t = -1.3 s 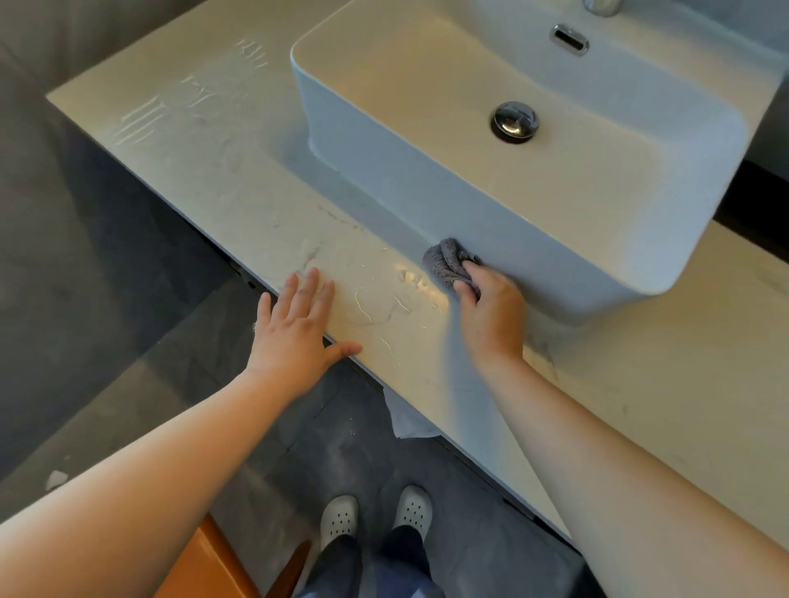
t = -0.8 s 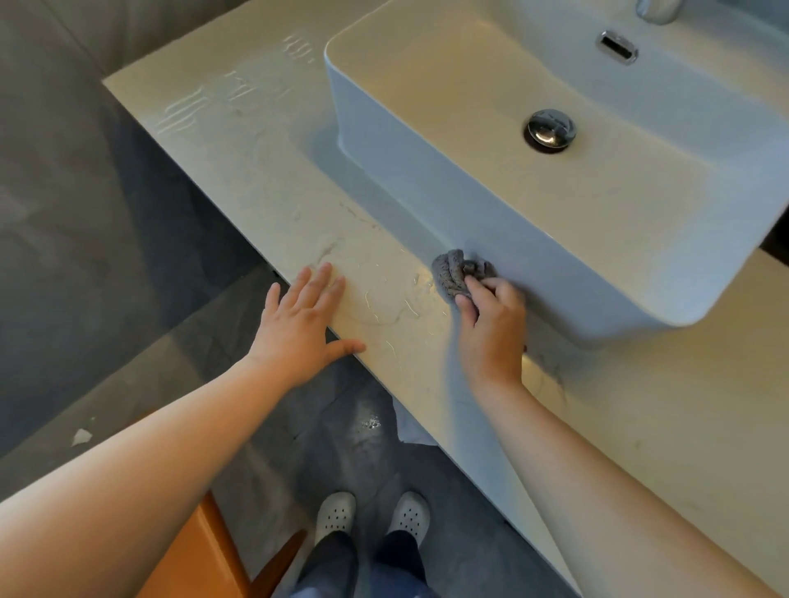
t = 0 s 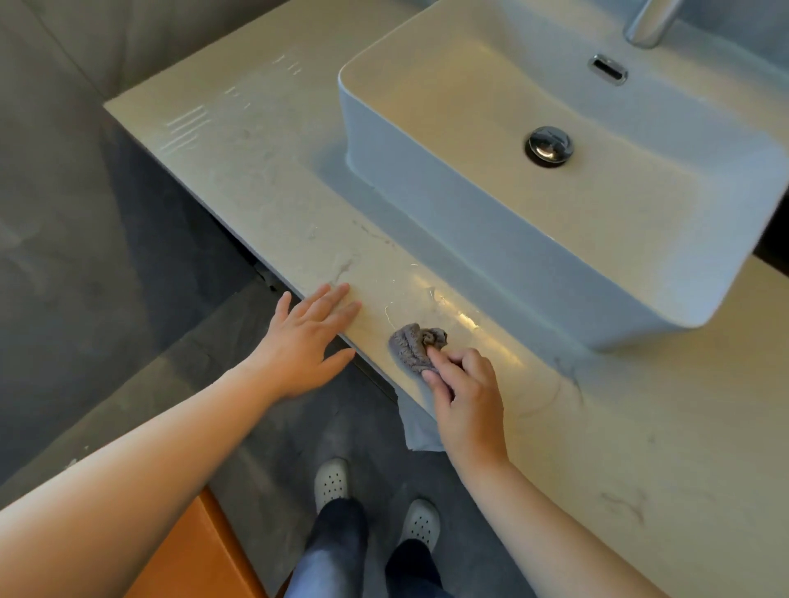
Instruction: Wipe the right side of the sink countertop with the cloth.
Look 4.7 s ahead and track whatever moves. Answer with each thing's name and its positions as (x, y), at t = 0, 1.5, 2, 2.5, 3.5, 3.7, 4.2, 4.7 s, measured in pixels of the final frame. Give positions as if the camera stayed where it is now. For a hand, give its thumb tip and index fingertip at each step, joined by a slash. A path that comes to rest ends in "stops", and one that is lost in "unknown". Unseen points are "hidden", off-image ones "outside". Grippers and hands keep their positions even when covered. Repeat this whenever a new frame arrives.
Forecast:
gray cleaning cloth: (415, 348) (393, 310) (379, 321) (431, 250) (373, 273) (340, 300) (377, 271) (399, 304)
left hand: (355, 345)/(359, 295) (328, 305)/(326, 250) (328, 305)/(327, 249) (330, 304)/(326, 250) (316, 266)/(308, 233) (297, 260)/(289, 219) (303, 254)/(295, 220) (319, 267)/(319, 232)
right hand: (430, 373)/(430, 346) (404, 331)/(413, 313) (398, 342)/(398, 319) (440, 271)/(448, 251) (388, 291)/(388, 272) (355, 319)/(352, 299) (385, 285)/(398, 261) (398, 285)/(400, 267)

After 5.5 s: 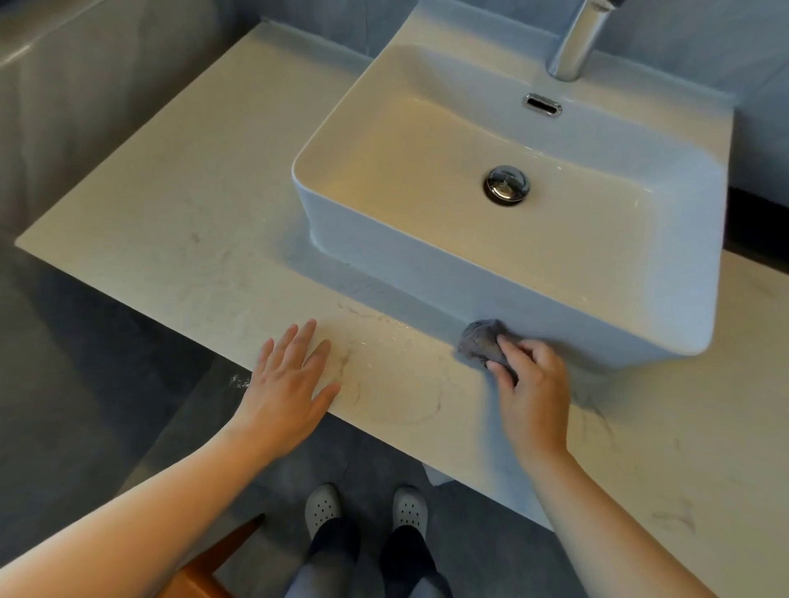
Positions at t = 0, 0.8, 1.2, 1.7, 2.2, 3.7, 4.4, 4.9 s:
gray cleaning cloth: (483, 344) (339, 391) (398, 310) (350, 302) (303, 371) (358, 286) (313, 269) (287, 274)
left hand: (338, 379)/(327, 338) (285, 381)/(280, 338) (275, 379)/(281, 337) (269, 368)/(277, 328) (238, 349)/(222, 297) (234, 359)/(224, 293) (241, 355)/(223, 294) (203, 323)/(191, 291)
right hand: (495, 364)/(504, 336) (352, 412)/(349, 378) (410, 328)/(412, 300) (367, 313)/(368, 290) (327, 377)/(317, 353) (366, 301)/(375, 279) (334, 280)/(334, 261) (306, 285)/(310, 265)

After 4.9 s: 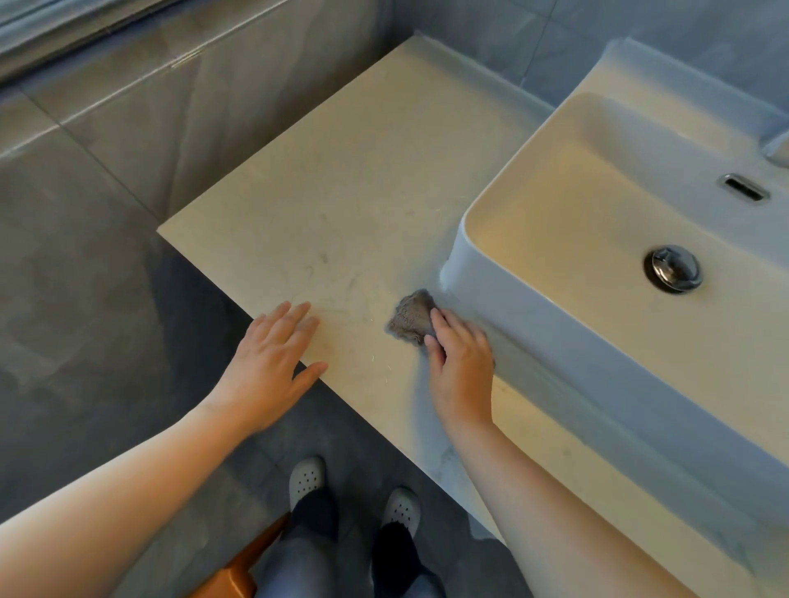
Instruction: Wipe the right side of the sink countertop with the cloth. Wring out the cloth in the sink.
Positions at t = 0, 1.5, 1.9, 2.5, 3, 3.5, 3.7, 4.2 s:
gray cleaning cloth: (413, 318) (341, 362) (417, 319) (699, 218) (752, 227) (727, 237) (723, 259) outside
left hand: (328, 359)/(314, 316) (290, 342)/(298, 298) (358, 284)/(375, 235) (658, 234)/(650, 227) (719, 257)/(705, 233) (723, 248)/(689, 230) (723, 255)/(689, 233) (781, 237)/(728, 248)
right hand: (433, 336)/(437, 313) (365, 372)/(357, 348) (443, 336)/(433, 303) (728, 223)/(760, 165) outside (786, 204)/(741, 258) (741, 257)/(746, 273) outside

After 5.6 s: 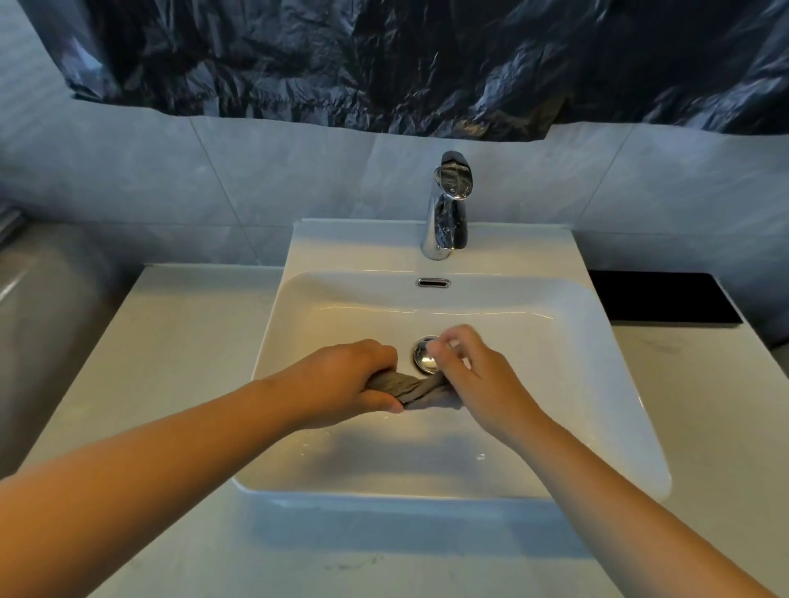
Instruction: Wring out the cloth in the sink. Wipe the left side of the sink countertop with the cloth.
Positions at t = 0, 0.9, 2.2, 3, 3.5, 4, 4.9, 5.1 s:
gray cleaning cloth: (415, 390) (420, 385) (437, 382) (436, 402) (422, 402) (272, 421) (24, 510) (68, 457)
left hand: (410, 399)/(393, 382) (415, 417)/(413, 428) (419, 382)/(416, 366) (431, 413)/(413, 414) (418, 415)/(397, 410) (217, 424)/(240, 424) outside/(23, 502) (38, 446)/(52, 450)
right hand: (431, 337)/(427, 342) (440, 350)/(443, 373) (439, 367)/(443, 404) (445, 367)/(451, 409) (427, 367)/(436, 395) (312, 412)/(302, 411) (37, 446)/(88, 452) (80, 394)/(99, 419)

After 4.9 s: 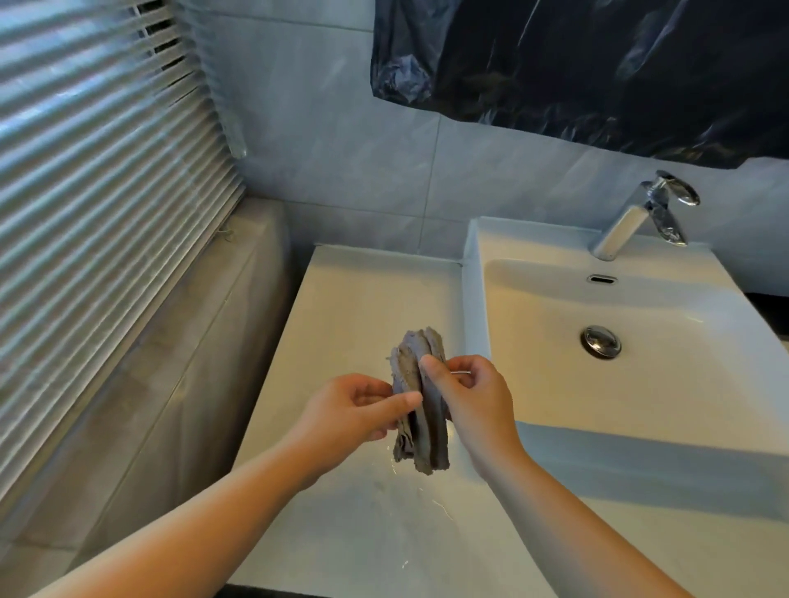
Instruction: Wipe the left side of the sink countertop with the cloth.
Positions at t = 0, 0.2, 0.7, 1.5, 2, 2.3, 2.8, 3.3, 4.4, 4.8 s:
gray cleaning cloth: (419, 399) (413, 371) (410, 333) (442, 264) (442, 259) (438, 263) (412, 262) (386, 255) (367, 259) (348, 279)
left hand: (419, 394)/(405, 397) (386, 361)/(394, 366) (399, 320)/(396, 321) (314, 311)/(305, 293) (329, 310)/(308, 285) (332, 306)/(311, 281) (332, 308)/(310, 280) (333, 309)/(312, 282) (316, 309)/(309, 295) (315, 310)/(310, 296)
right hand: (426, 353)/(437, 366) (429, 322)/(426, 346) (424, 319)/(418, 314) (451, 260)/(448, 261) (445, 272)/(447, 269) (435, 278)/(437, 270) (422, 269)/(418, 260) (390, 268)/(391, 260) (374, 267)/(374, 261) (360, 278)/(355, 273)

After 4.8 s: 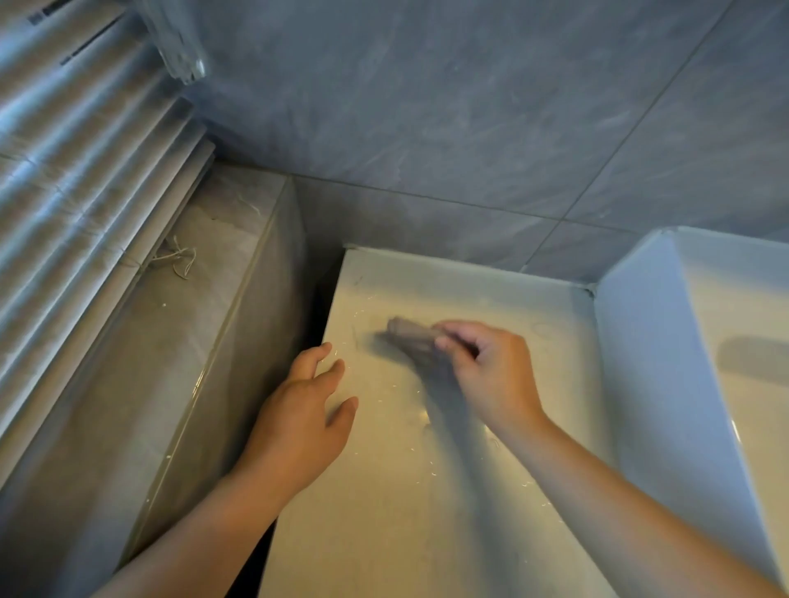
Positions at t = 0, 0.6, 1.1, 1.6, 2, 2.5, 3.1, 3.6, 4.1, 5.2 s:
gray cleaning cloth: (415, 338) (389, 294) (374, 251) (335, 280) (330, 359) (335, 299) (333, 429) (375, 332) (408, 419) (523, 330)
left hand: (354, 394)/(342, 356) (353, 398)/(337, 356) (333, 422)/(306, 373) (334, 424)/(307, 375) (313, 466)/(305, 433) (309, 470)/(304, 434) (323, 533)/(304, 479) (320, 531)/(300, 501) (353, 548)/(333, 492) (397, 546)/(367, 465)
right hand: (439, 339)/(429, 327) (408, 313)/(404, 299) (397, 257)/(390, 246) (355, 295)/(345, 280) (356, 371)/(342, 362) (357, 313)/(345, 302) (360, 424)/(344, 421) (399, 350)/(393, 337) (435, 413)/(420, 405) (547, 350)/(539, 332)

